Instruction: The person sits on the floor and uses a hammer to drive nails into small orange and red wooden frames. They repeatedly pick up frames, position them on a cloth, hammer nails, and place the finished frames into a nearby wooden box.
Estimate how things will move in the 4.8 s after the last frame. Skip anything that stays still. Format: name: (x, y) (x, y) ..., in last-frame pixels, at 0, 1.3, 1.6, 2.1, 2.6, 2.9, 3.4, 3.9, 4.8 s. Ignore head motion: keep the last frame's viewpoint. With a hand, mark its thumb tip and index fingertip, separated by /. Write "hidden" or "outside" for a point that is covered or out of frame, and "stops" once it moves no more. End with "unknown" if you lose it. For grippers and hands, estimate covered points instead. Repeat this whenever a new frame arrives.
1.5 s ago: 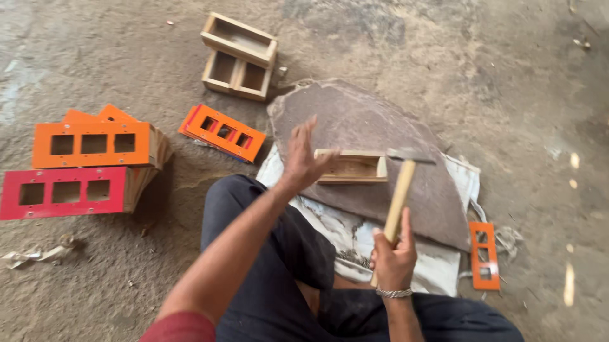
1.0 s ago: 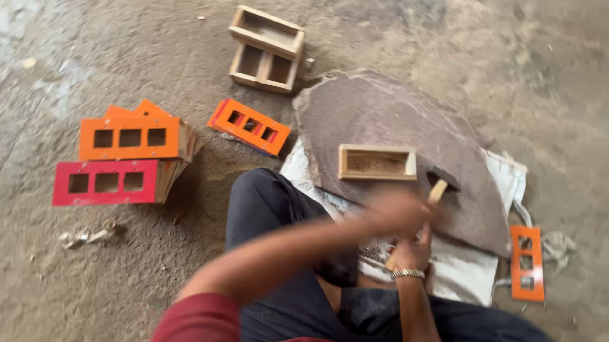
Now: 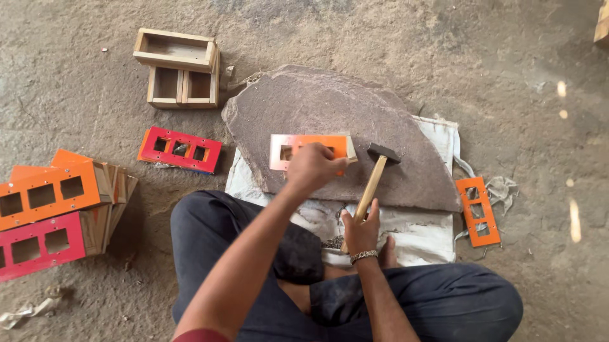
wooden-handled hammer: (372, 185) (371, 185) (371, 185) (371, 185) (371, 185) (369, 190) (392, 193) (389, 193) (385, 188)
rectangular wooden box: (319, 154) (304, 166) stops
left hand: (342, 164)/(331, 167) (279, 181)/(259, 134) (271, 180)/(270, 138) (285, 182)/(263, 141) (288, 177)/(281, 163) (300, 206)/(296, 196) (327, 246)/(330, 237) (344, 241)/(345, 239) (319, 146)/(320, 144)
right hand: (344, 211)/(379, 198) (332, 185)/(344, 134) (345, 178)/(327, 132) (328, 183)/(347, 126) (325, 181)/(358, 138) (344, 214)/(384, 196) (392, 218)/(402, 207) (381, 217)/(389, 206) (377, 217)/(381, 205)

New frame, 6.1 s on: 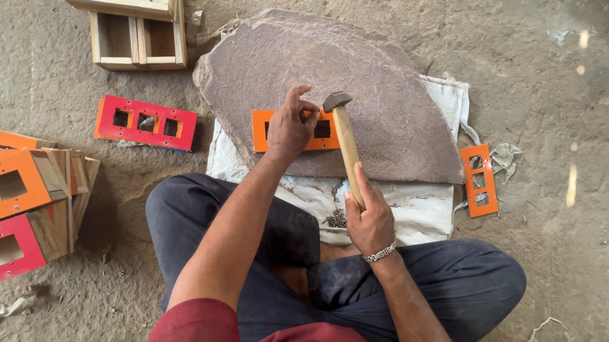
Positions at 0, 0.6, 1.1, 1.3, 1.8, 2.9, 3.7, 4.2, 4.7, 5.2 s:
wooden-handled hammer: (346, 143) (347, 148) (391, 156) (361, 131) (369, 154) (400, 181) (399, 176) (399, 175) (358, 167) (324, 145)
left hand: (316, 113)/(307, 88) (314, 114)/(302, 84) (302, 112)/(298, 85) (304, 111)/(299, 89) (304, 107)/(300, 87) (327, 217)/(332, 213) (288, 126)/(289, 122) (285, 109)/(287, 107) (290, 112)/(292, 108) (289, 113)/(279, 81)
right hand: (347, 194)/(360, 161) (348, 195)/(363, 161) (369, 191)/(396, 170) (351, 186)/(370, 159) (364, 202)/(383, 170) (385, 195)/(399, 172) (383, 194)/(400, 171) (384, 197)/(403, 173) (354, 212)/(370, 177) (328, 193)/(337, 158)

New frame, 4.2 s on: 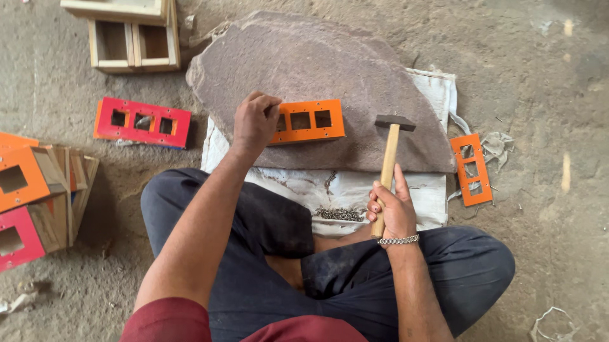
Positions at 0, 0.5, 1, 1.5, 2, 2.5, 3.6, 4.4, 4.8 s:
wooden-handled hammer: (389, 163) (350, 155) (317, 134) (311, 136) (315, 138) (345, 74) (380, 160) (373, 159) (347, 159)
orange three-hole faceplate: (300, 121) (300, 121) (300, 121) (300, 121) (300, 121) (300, 121) (265, 99) (287, 132) (287, 132)
rectangular wooden box: (301, 127) (301, 127) (301, 127) (301, 127) (301, 127) (301, 127) (267, 104) (288, 138) (288, 138)
left hand: (277, 105)/(278, 102) (281, 107)/(282, 103) (280, 108)/(269, 77) (283, 108)/(265, 76) (282, 109)/(264, 76) (272, 105)/(255, 75) (298, 140)/(265, 107) (320, 172)/(324, 150) (330, 214)/(329, 211)
right hand: (376, 186)/(395, 164) (346, 200)/(361, 166) (319, 183)/(326, 147) (317, 183)/(323, 149) (319, 184)/(326, 150) (342, 160)/(353, 121) (360, 190)/(384, 164) (355, 186)/(379, 161) (341, 196)/(358, 165)

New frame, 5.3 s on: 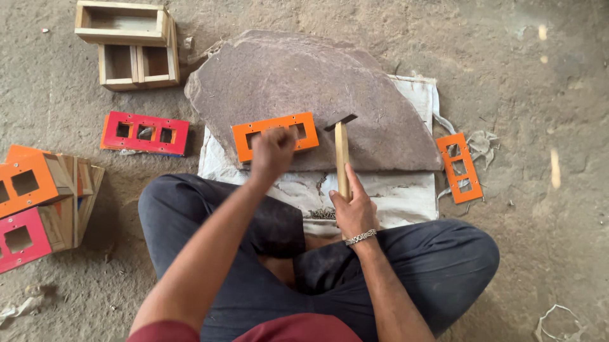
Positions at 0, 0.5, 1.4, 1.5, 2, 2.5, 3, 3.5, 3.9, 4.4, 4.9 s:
wooden-handled hammer: (342, 158) (341, 158) (322, 142) (322, 141) (331, 144) (321, 143) (361, 160) stops
left hand: (294, 135)/(291, 140) (290, 119)/(293, 116) (294, 118)/(283, 93) (294, 117)/(283, 93) (290, 118)/(280, 91) (280, 109)/(264, 87) (316, 154)/(314, 144) (322, 222)/(320, 218) (321, 211)/(321, 209) (286, 157)/(288, 154) (253, 123)/(255, 118)
right hand: (331, 193)/(350, 164) (330, 193)/(349, 164) (326, 189)/(332, 155) (327, 189)/(335, 156) (332, 185)/(344, 153) (327, 178)/(339, 148) (345, 192)/(367, 162) (348, 187)/(370, 164) stops

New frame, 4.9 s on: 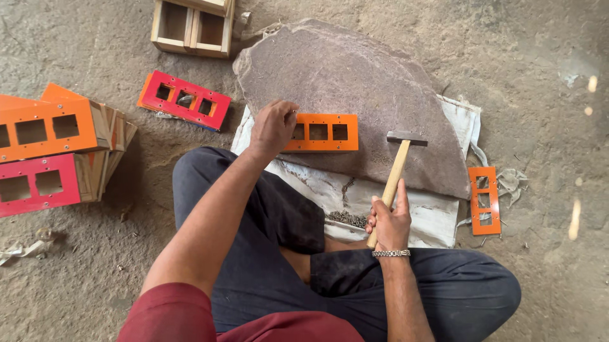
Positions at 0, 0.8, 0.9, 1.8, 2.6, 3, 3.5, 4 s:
wooden-handled hammer: (394, 177) (341, 157) (333, 153) (334, 146) (371, 152) (388, 168) stops
orange three-hole faceplate: (318, 132) (318, 132) (318, 132) (318, 132) (318, 132) (310, 111) outside outside
rectangular wooden box: (318, 138) (318, 138) (318, 138) (318, 138) (318, 138) (311, 116) (10, 149) (9, 165)
left hand: (294, 115)/(296, 110) (297, 115)/(302, 111) (297, 115)/(301, 106) (296, 116)/(286, 93) (301, 117)/(297, 101) (308, 131)/(314, 89) (35, 158)/outside (192, 43)/(193, 37)
right hand: (374, 200)/(401, 179) (336, 202)/(349, 170) (333, 199)/(344, 167) (335, 188)/(351, 152) (359, 200)/(381, 172) (370, 194)/(396, 170) (366, 196)/(392, 175) (366, 196)/(392, 176)

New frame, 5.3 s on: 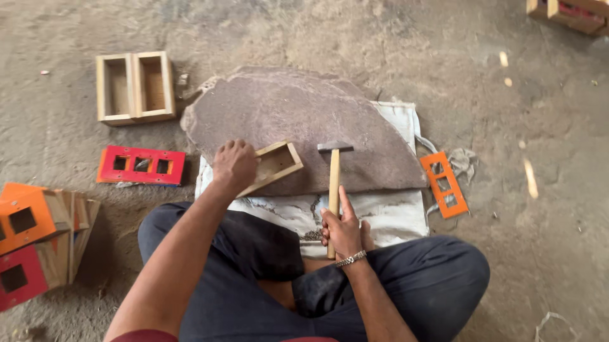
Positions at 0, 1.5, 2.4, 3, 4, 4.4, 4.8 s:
wooden-handled hammer: (334, 188) (297, 185) (347, 174) (344, 174) (342, 170) (341, 175) (341, 175)
rectangular wooden box: (265, 167) (292, 152) (276, 157) (275, 160) stops
red three-hole faceplate: (143, 165) (143, 165) (143, 165) (140, 162) (276, 160) stops
left hand: (260, 158)/(252, 149) (271, 168)/(259, 153) (247, 156)/(241, 166) (185, 169)/(169, 168) (250, 164)/(230, 151) (261, 186)/(228, 152) (245, 179)/(241, 144)
right hand: (323, 212)/(341, 188) (307, 234)/(313, 208) (339, 195)/(355, 174) (332, 200)/(352, 180) (312, 190)/(336, 164) (300, 189)/(325, 150) (312, 175)/(296, 128)

